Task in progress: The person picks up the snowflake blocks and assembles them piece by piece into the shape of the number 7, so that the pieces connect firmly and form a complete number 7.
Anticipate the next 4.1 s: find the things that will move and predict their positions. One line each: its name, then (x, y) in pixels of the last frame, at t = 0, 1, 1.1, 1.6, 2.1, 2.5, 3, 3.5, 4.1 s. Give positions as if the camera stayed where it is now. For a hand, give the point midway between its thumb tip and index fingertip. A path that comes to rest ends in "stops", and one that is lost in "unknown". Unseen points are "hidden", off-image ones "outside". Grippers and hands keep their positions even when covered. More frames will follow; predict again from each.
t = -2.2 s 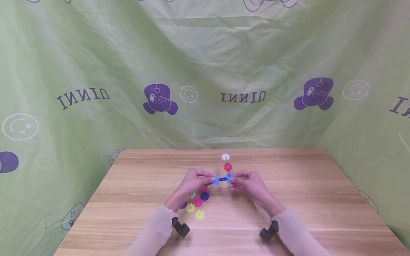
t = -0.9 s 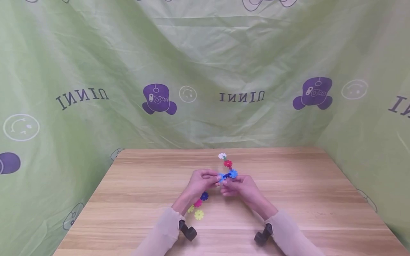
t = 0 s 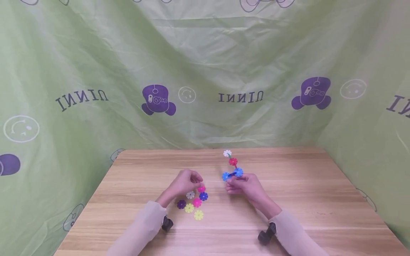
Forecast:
pink snowflake block: (202, 188) (202, 188) (203, 188) (213, 181) (216, 179) (216, 180) (216, 181) (217, 179) (220, 178)
left hand: (202, 186) (203, 192) (204, 190) (213, 183) (216, 183) (217, 184) (218, 184) (216, 182) (206, 195)

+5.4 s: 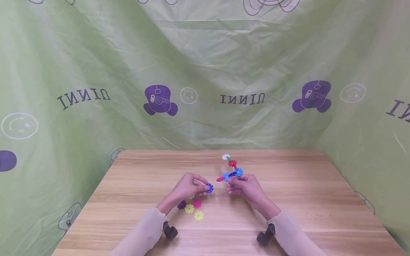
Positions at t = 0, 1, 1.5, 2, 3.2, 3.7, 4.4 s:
pink snowflake block: (220, 179) (220, 180) (219, 178) (222, 177) (227, 178) stops
dark blue snowflake block: (209, 188) (213, 182) (214, 181) (217, 180) (221, 181) stops
left hand: (208, 189) (212, 183) (212, 182) (216, 181) (202, 184) (193, 196) (191, 197)

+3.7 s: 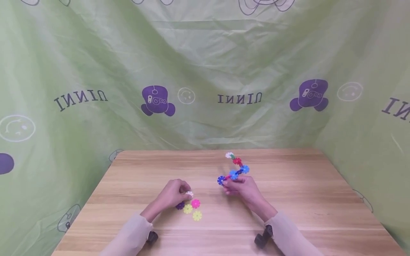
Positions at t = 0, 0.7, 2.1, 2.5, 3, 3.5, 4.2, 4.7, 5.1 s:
white snowflake block: (190, 194) (189, 194) (212, 185) (213, 184) stops
left hand: (191, 196) (189, 197) (211, 187) (213, 188) (214, 187) (205, 193) (198, 207) (198, 207) (199, 203)

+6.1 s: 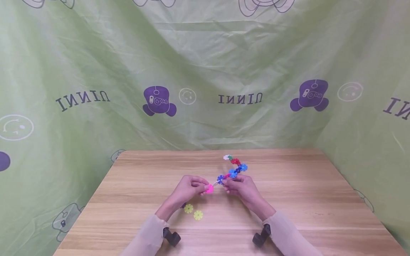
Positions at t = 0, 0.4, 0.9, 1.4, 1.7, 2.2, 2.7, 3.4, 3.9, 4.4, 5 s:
pink snowflake block: (209, 189) (212, 189) (213, 189) (213, 188) (213, 188) (214, 187) (215, 185) stops
purple snowflake block: hidden hidden hidden hidden hidden (182, 205) (182, 203) (181, 203) (193, 195) (206, 189) (211, 187)
left hand: (208, 188) (209, 189) (211, 187) (211, 187) (212, 186) (196, 190) (183, 203) (183, 206) (192, 197) (205, 192) (210, 192)
right hand: (225, 182) (225, 182) (225, 183) (220, 188) (216, 190) (217, 189) (218, 188) (219, 187) stops

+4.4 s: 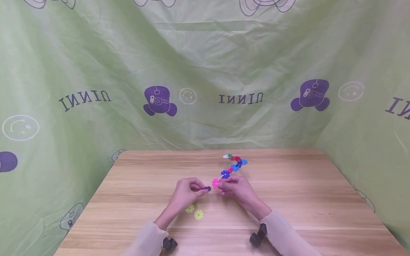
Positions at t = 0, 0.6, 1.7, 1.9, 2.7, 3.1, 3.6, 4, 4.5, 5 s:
yellow snowflake block: (190, 208) (190, 208) (190, 208) (190, 208) (190, 208) (189, 208) (198, 202) (204, 194) (208, 191) (209, 190)
left hand: (206, 192) (211, 191) (207, 193) (202, 198) (190, 211) (189, 212) (197, 202) (203, 195) (207, 191) (207, 190)

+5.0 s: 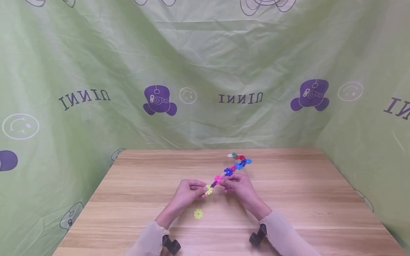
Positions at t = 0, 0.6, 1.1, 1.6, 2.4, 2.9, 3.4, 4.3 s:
pink snowflake block: (234, 169) (237, 167) (235, 163) (236, 162) stops
dark blue snowflake block: (228, 172) (232, 171) (229, 167) (231, 165) (235, 163) stops
white snowflake block: (223, 176) (226, 174) (225, 170) (227, 169) (230, 167) stops
pink snowflake block: (218, 180) (221, 177) (220, 174) (222, 173) (227, 171) stops
purple snowflake block: (214, 184) (217, 182) (216, 179) (218, 178) (222, 177) stops
yellow snowflake block: (209, 189) (211, 187) (212, 185) (214, 182) stops
yellow snowflake block: (199, 214) (199, 214) (199, 214) (199, 214) (199, 213) (199, 212) (207, 196) (211, 187)
left hand: (207, 189) (210, 187) (210, 183) (212, 183) (200, 214) (199, 216) (206, 199) (211, 189)

